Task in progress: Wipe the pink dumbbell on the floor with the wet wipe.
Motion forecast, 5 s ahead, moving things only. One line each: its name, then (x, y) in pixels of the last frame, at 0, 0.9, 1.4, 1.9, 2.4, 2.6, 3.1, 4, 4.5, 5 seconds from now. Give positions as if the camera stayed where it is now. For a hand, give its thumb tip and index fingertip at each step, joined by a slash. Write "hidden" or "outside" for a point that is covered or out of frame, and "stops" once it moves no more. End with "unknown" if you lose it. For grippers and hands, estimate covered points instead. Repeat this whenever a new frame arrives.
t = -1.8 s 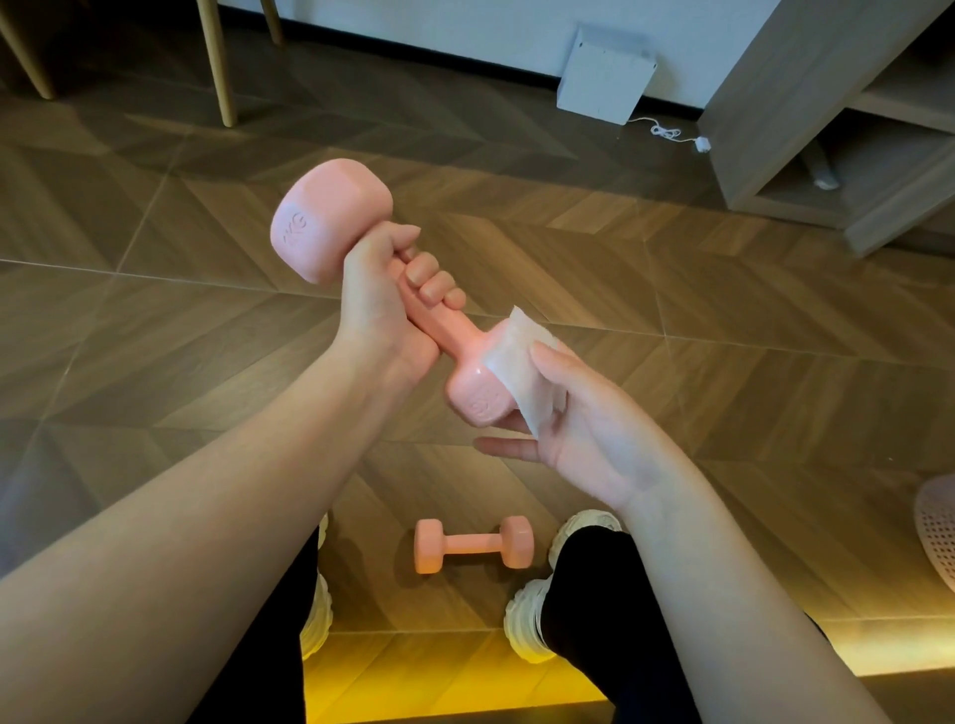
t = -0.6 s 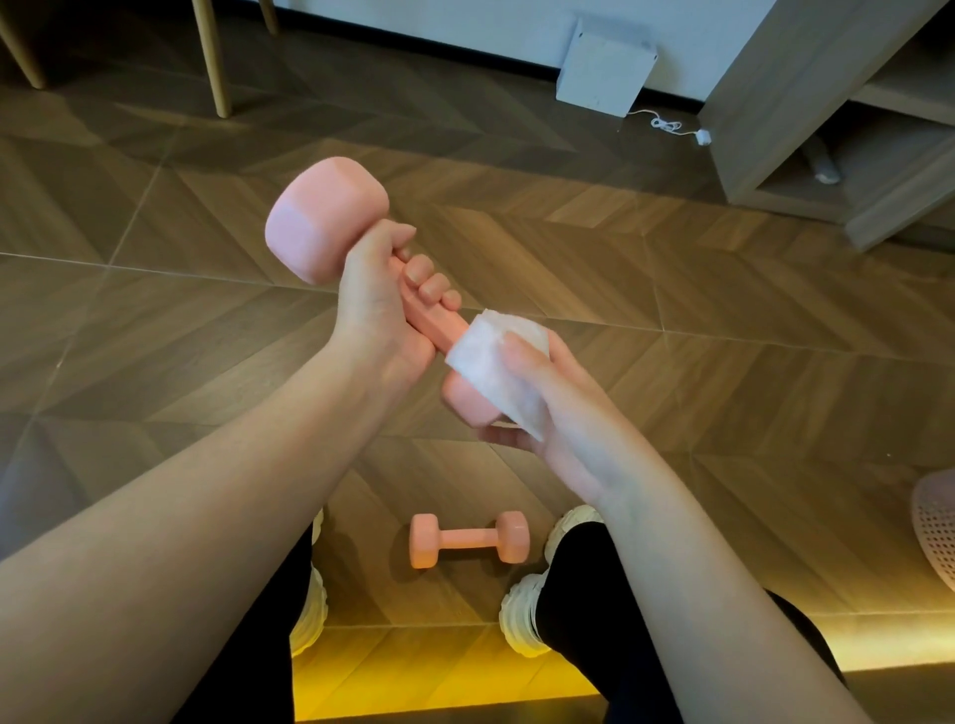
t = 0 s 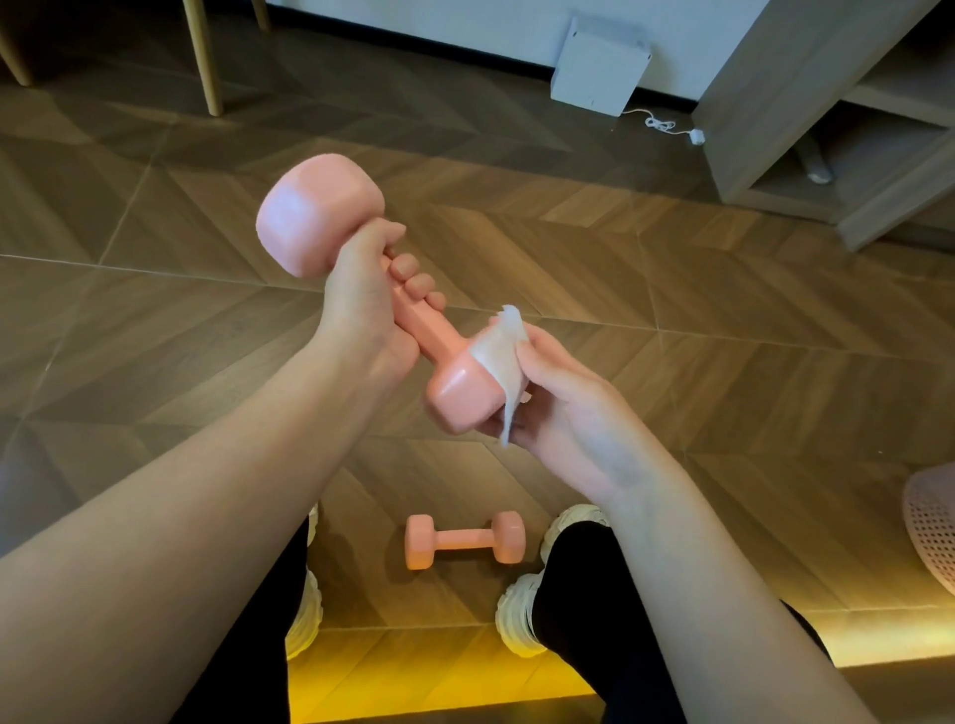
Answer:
pink dumbbell: (401, 302) (393, 291) (407, 299) (423, 329) (433, 323) (433, 323) (429, 327) (433, 324) (437, 322) (432, 331)
white wet wipe: (504, 361) (474, 325) (501, 370) (477, 412) (482, 401) (488, 403) (472, 395) (487, 406) (475, 393) (476, 404)
left hand: (409, 234)/(388, 253) (404, 227)/(377, 247) (424, 238)/(399, 254) (461, 280)/(434, 286) (479, 265)/(460, 284) (479, 270)/(460, 275) (467, 264)/(443, 283) (468, 266)/(450, 281) (477, 268)/(453, 283) (466, 274)/(454, 287)
right hand: (506, 344)/(479, 330) (504, 428)/(495, 327) (480, 426)/(499, 345) (460, 460)/(463, 396) (456, 451)/(463, 396) (460, 447)/(467, 380) (439, 460)/(447, 392) (436, 450)/(467, 400) (450, 452)/(455, 393) (450, 458)/(463, 405)

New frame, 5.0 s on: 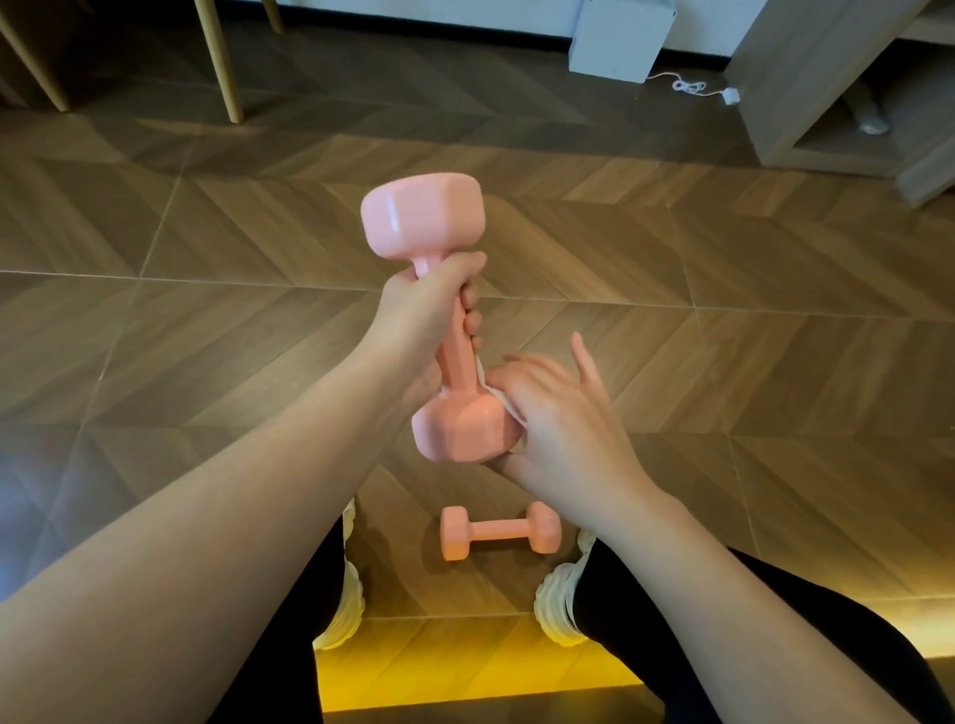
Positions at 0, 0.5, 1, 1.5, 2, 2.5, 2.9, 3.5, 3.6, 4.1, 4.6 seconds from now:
pink dumbbell: (451, 324) (453, 309) (454, 318) (455, 311) (461, 313) (459, 311) (459, 300) (470, 296) (470, 301) (466, 295) (413, 285)
white wet wipe: (500, 397) (515, 390) (509, 391) (515, 383) (514, 381) (516, 378) (520, 380) (523, 386) (524, 388) (522, 374) (466, 333)
left hand: (483, 263)/(471, 278) (484, 245)/(470, 259) (484, 262)/(468, 281) (483, 253)/(472, 268) (476, 246)/(472, 260) (478, 240)/(471, 254) (475, 231)/(482, 260) (464, 240)/(504, 260) (487, 238)/(498, 259) (477, 220)/(500, 246) (359, 176)/(423, 234)
right hand: (476, 453)/(486, 399) (467, 448)/(491, 376) (470, 449)/(485, 384) (469, 440)/(491, 377) (469, 438)/(498, 377) (489, 433)/(503, 373) (462, 429)/(490, 369) (466, 432)/(490, 377) (468, 432)/(492, 380) (462, 437)/(481, 364) (467, 427)/(485, 331)

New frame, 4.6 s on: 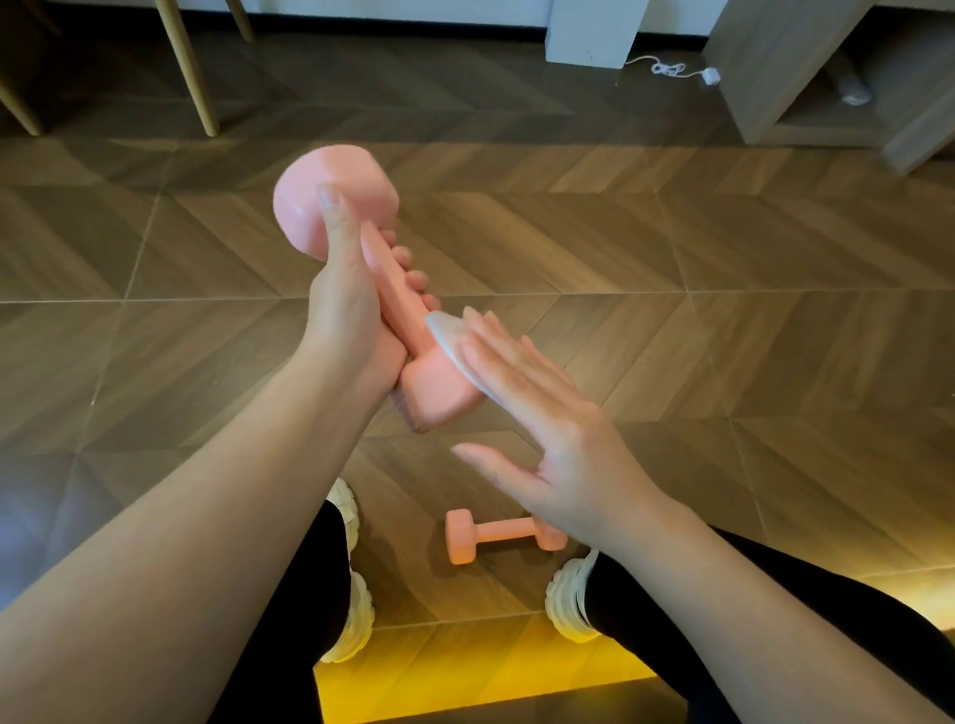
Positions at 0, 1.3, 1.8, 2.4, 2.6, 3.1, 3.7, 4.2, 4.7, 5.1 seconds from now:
pink dumbbell: (394, 291) (398, 300) (438, 328) (467, 384) (459, 386) (464, 397) (466, 397) (459, 383) (462, 374) (474, 370)
white wet wipe: (451, 337) (486, 320) (549, 355) (557, 272) (562, 303) (550, 311) (547, 303) (553, 307) (574, 307) (585, 299)
left hand: (329, 183)/(401, 238) (315, 199)/(396, 253) (441, 206)/(462, 280) (559, 346)/(515, 370) (549, 356)/(511, 369) (563, 368)/(524, 390) (555, 338)/(508, 380) (548, 317)/(502, 362) (545, 309)/(500, 357) (564, 312)/(508, 358)
right hand: (458, 434)/(470, 334) (532, 358)/(508, 312) (577, 331)/(558, 324) (597, 300)/(545, 286) (604, 300)/(548, 286) (598, 308)/(542, 290) (602, 308)/(548, 288) (607, 306)/(569, 265) (617, 301)/(562, 279) (630, 291)/(566, 280)

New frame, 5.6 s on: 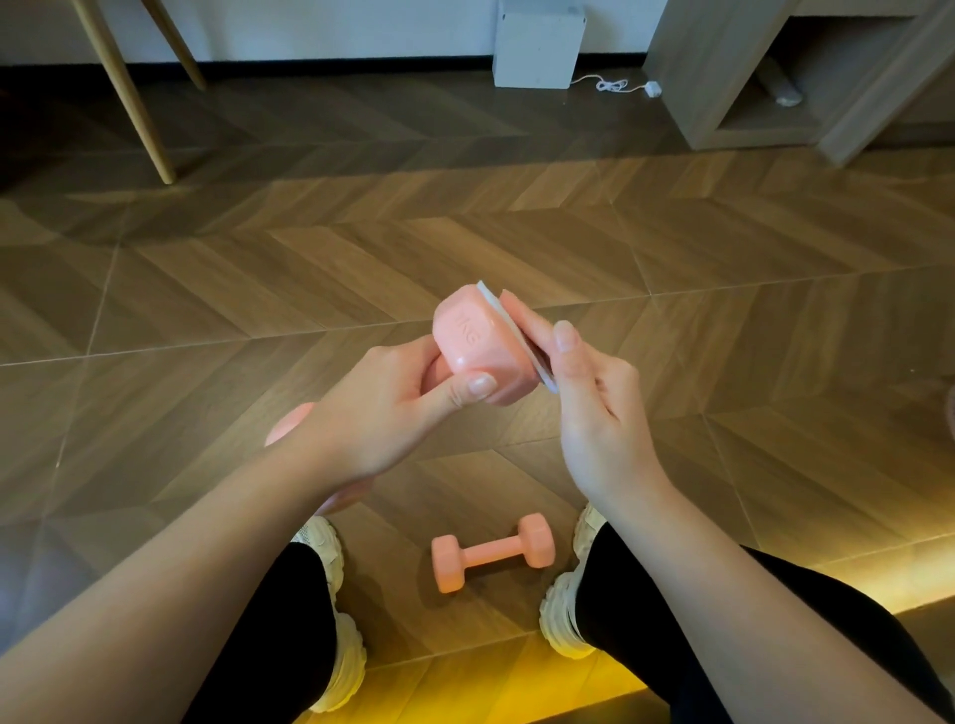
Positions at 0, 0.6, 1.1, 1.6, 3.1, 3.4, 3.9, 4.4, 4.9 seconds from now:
pink dumbbell: (403, 402) (406, 399) (379, 339) (333, 326) (351, 326) (358, 327) (357, 327) (349, 318) (351, 327)
white wet wipe: (518, 334) (533, 436) (520, 400) (434, 336) (455, 377) (474, 381) (475, 383) (489, 373) (472, 377)
left hand: (494, 372)/(463, 392) (490, 423)/(452, 371) (413, 285)/(422, 313) (352, 272)/(337, 307) (372, 273)/(350, 307) (385, 277)/(363, 308) (387, 277)/(362, 308) (373, 264)/(353, 298) (371, 276)/(350, 303)
right hand: (554, 326)/(502, 306) (487, 382)/(483, 389) (483, 352)/(477, 358) (435, 389)/(443, 325) (449, 368)/(441, 337) (424, 401)/(444, 346) (430, 393)/(437, 353) (459, 348)/(421, 365) (438, 365)/(435, 352)

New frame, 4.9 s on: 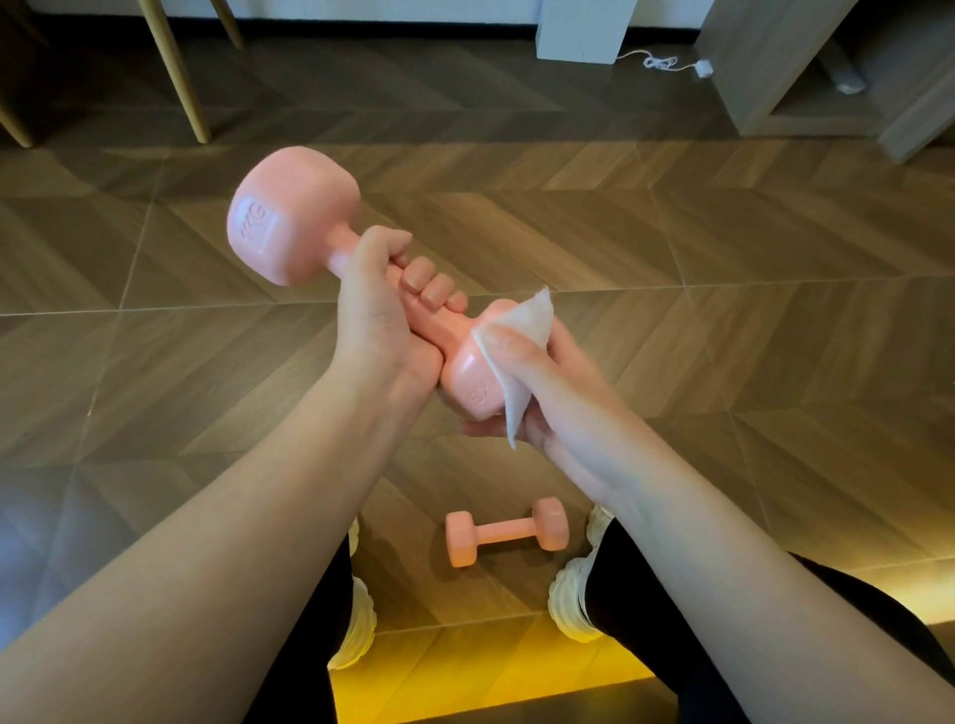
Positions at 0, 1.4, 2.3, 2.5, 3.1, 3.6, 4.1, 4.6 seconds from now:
white wet wipe: (516, 351) (521, 355) (538, 365) (512, 362) (530, 355) (537, 355) (523, 363) (529, 366)
right hand: (484, 335)/(477, 323) (486, 338)/(480, 325) (504, 326)/(456, 355) (487, 327)/(458, 349) (501, 321)/(480, 336) (509, 334)/(473, 342) (495, 336)/(468, 345) (504, 331)/(479, 342)

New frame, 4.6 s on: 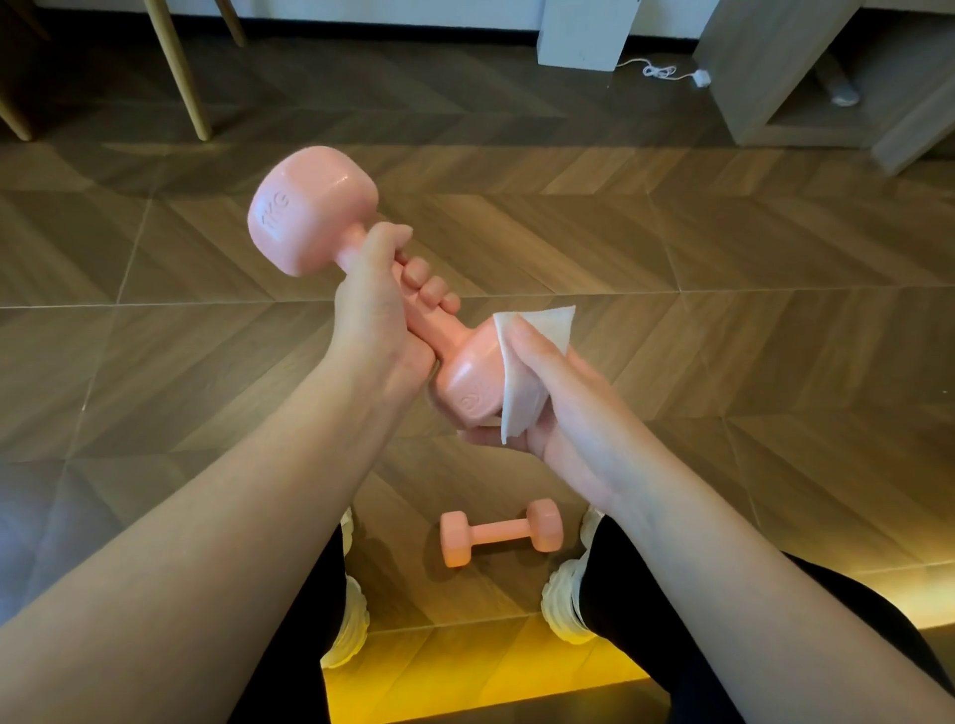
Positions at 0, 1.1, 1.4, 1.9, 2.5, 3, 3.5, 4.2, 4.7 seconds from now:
white wet wipe: (527, 364) (539, 359) (519, 373) (519, 366) (523, 372) (507, 377) (513, 387) (508, 364) (512, 381)
left hand: (418, 233)/(400, 259) (419, 221)/(408, 256) (411, 221)/(400, 254) (401, 230)/(390, 261) (426, 225)/(406, 257) (421, 223)/(414, 260) (386, 222)/(374, 256) (408, 225)/(397, 256) (426, 220)/(420, 250)
right hand: (503, 328)/(478, 339) (501, 329)/(481, 341) (473, 362)/(477, 324) (489, 340)/(490, 316) (484, 363)/(473, 343) (462, 366)/(483, 339) (475, 376)/(466, 329) (472, 370)/(477, 317) (469, 373)/(482, 322)

